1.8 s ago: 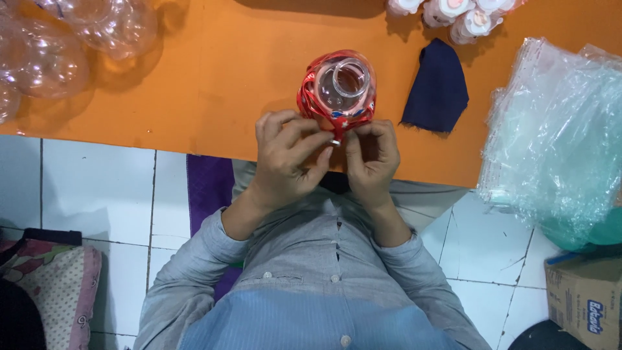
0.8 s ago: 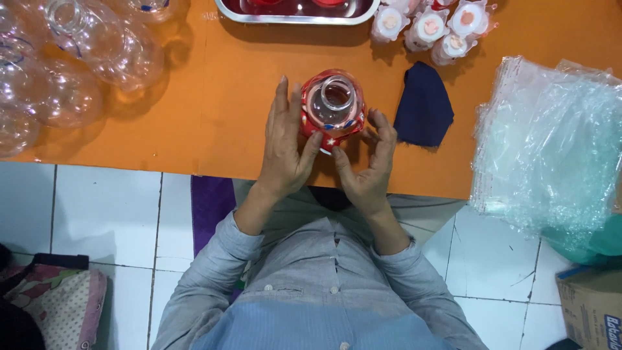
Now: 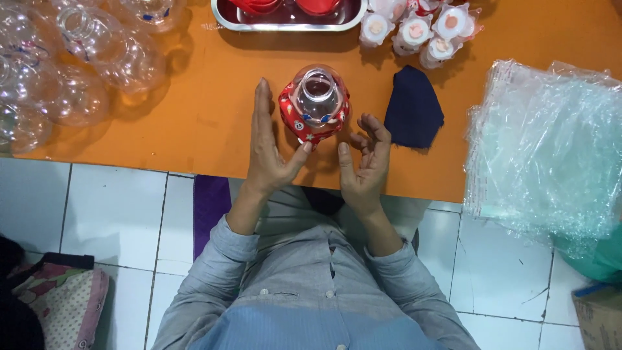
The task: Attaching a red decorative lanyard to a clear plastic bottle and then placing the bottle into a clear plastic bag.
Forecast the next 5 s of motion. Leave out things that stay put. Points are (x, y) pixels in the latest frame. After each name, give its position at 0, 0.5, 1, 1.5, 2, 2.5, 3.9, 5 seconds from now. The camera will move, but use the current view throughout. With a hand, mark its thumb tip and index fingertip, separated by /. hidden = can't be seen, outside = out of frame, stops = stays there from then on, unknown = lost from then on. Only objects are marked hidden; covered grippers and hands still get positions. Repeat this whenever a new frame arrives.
clear plastic bag: hidden hidden hidden hidden hidden hidden (587, 148) (422, 207)
left hand: (313, 145)/(264, 86) (305, 137)/(263, 85) (306, 137)/(260, 85) (302, 134)/(263, 87) (309, 139)/(270, 92) (355, 188)/(366, 169) (517, 190)/(529, 149) (387, 173)/(404, 144)
right hand: (342, 144)/(369, 117) (341, 143)/(365, 117) (318, 152)/(345, 119) (340, 151)/(362, 120) (348, 145)/(375, 119) (362, 153)/(370, 134) (571, 183)/(598, 163) (490, 169)/(473, 175)

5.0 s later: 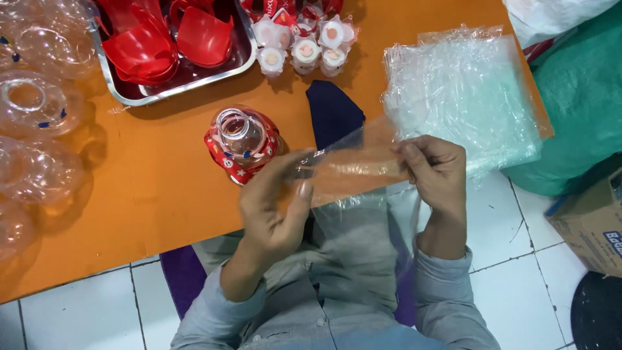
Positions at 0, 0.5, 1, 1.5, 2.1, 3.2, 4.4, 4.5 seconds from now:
clear plastic bottle with red lanyard: (242, 141) (242, 141) (242, 141) (220, 114) (239, 105) (237, 105) (232, 101) (232, 101)
clear plastic bag: (360, 199) (317, 221) (288, 217) (286, 204) (284, 197) (232, 187) (217, 187) (217, 187)
white crown-shaped bottle cap: (331, 34) (331, 34) (331, 34) (331, 34) (331, 34) (327, 31) (216, 73) (223, 73)
left hand: (307, 184)/(311, 152) (263, 183)/(278, 192) (235, 187)/(235, 186) (237, 167)/(240, 167) (241, 161)/(242, 162) (172, 125)/(157, 97) (251, 110)/(210, 62) (252, 111)/(211, 62)
right hand: (405, 142)/(396, 153) (338, 184)/(340, 180) (286, 175)/(287, 157) (274, 153)/(267, 129) (269, 139)/(264, 87) (324, 46)/(322, 14) (213, 89)/(192, 64) (216, 90)/(207, 63)

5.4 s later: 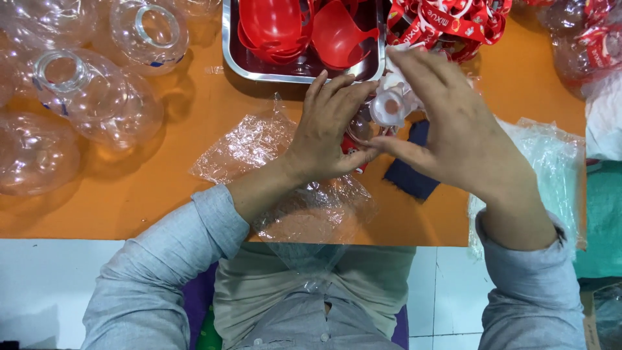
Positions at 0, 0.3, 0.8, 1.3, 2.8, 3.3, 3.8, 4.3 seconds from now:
clear plastic bag: (287, 192) (287, 192) (287, 192) (287, 192) (287, 192) (283, 172) (282, 167) (281, 167)
left hand: (382, 148)/(374, 87) (389, 149)/(379, 87) (390, 146)/(379, 87) (389, 149)/(379, 87) (333, 175)/(326, 138) (319, 195)/(293, 157) (329, 257)/(329, 235) (334, 256)/(331, 240)
right hand: (373, 144)/(389, 50) (360, 126)/(398, 54) (368, 117)/(397, 50) (379, 109)/(400, 51) (382, 208)/(386, 193) (386, 209)/(388, 197) (379, 219)/(384, 202) (365, 211)/(376, 191)

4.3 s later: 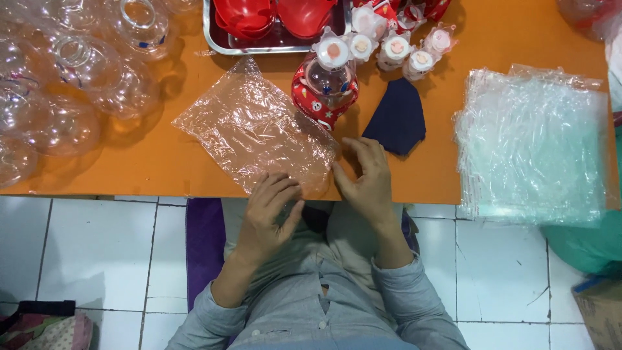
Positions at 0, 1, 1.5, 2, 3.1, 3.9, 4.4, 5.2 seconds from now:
clear plastic bottle with red lanyard: (326, 84) (327, 83) (356, 99) (354, 147) (345, 151) (348, 147) (351, 144) (355, 144)
clear plastic bag: (259, 128) (245, 124) (234, 117) (240, 110) (251, 115) (257, 106) (266, 104) (273, 98)
white crown-shaped bottle cap: (332, 52) (334, 52) (404, 71) (398, 124) (382, 134) (395, 132) (402, 139) (400, 142)
left hand: (304, 202)/(301, 187) (299, 190)/(294, 174) (274, 152)/(277, 153) (270, 149)/(283, 127) (283, 151)/(298, 126) (290, 145)/(275, 123) (292, 159)/(263, 143) (298, 156)/(284, 126)
right hand: (334, 161)/(342, 140) (300, 84)/(335, 47) (352, 102)/(361, 84) (352, 162)/(370, 110) (339, 166)/(358, 120) (351, 158)/(371, 116) (364, 150)/(374, 125) (366, 151)/(378, 131)

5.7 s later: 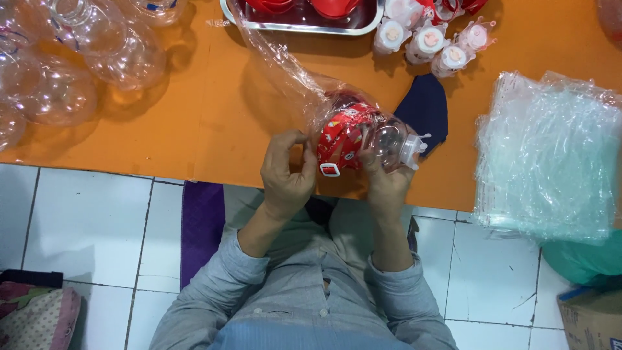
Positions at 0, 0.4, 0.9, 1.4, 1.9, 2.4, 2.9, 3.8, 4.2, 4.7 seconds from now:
clear plastic bottle with red lanyard: (363, 139) (374, 133) (375, 133) (369, 139) (374, 140) (370, 135) (369, 132) (361, 130) (358, 128) (356, 126)
clear plastic bag: (290, 76) (293, 73) (299, 70) (316, 58) (326, 57) (318, 61) (314, 59) (304, 56) (303, 44) (305, 46)
white crown-shaped bottle cap: (413, 151) (427, 140) (425, 142) (413, 163) hidden hidden hidden hidden hidden hidden
left hand: (308, 147)/(308, 137) (323, 152)/(327, 143) (329, 147)/(327, 136) (329, 125)/(329, 108) (343, 132)/(347, 111) (323, 130)/(331, 106) (320, 143)/(319, 101) (332, 107)/(327, 93) (343, 89)/(343, 90) (334, 96)/(328, 105)
right hand: (364, 154)/(395, 130) (344, 155)/(381, 122) (359, 151)/(383, 122) (381, 167)/(402, 140) (364, 160)/(401, 117) (358, 155)/(417, 103) (357, 149)/(396, 105) (343, 149)/(407, 73) (341, 154)/(386, 75) (335, 157)/(371, 99)

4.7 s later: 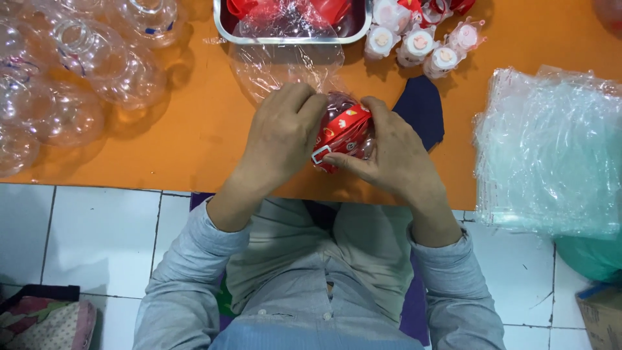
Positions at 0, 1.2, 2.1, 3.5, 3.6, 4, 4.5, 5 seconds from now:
clear plastic bottle with red lanyard: (345, 131) (343, 128) (341, 126) (354, 120) stops
clear plastic bag: (289, 58) (299, 62) (307, 61) (328, 60) (331, 60) stops
left hand: (319, 104)/(314, 113) (304, 124)/(323, 118) (303, 131)/(318, 133) (314, 134)/(320, 127) (318, 133)/(322, 126) (321, 136)/(325, 132) (320, 139)/(321, 136) (323, 143)/(325, 139)
right hand: (326, 163)/(359, 104) (322, 154)/(363, 113) (315, 154)/(365, 109) (327, 137)/(381, 101) (331, 139)/(381, 104) (333, 133)/(385, 98) (327, 141)/(395, 90) (334, 129)/(400, 85)

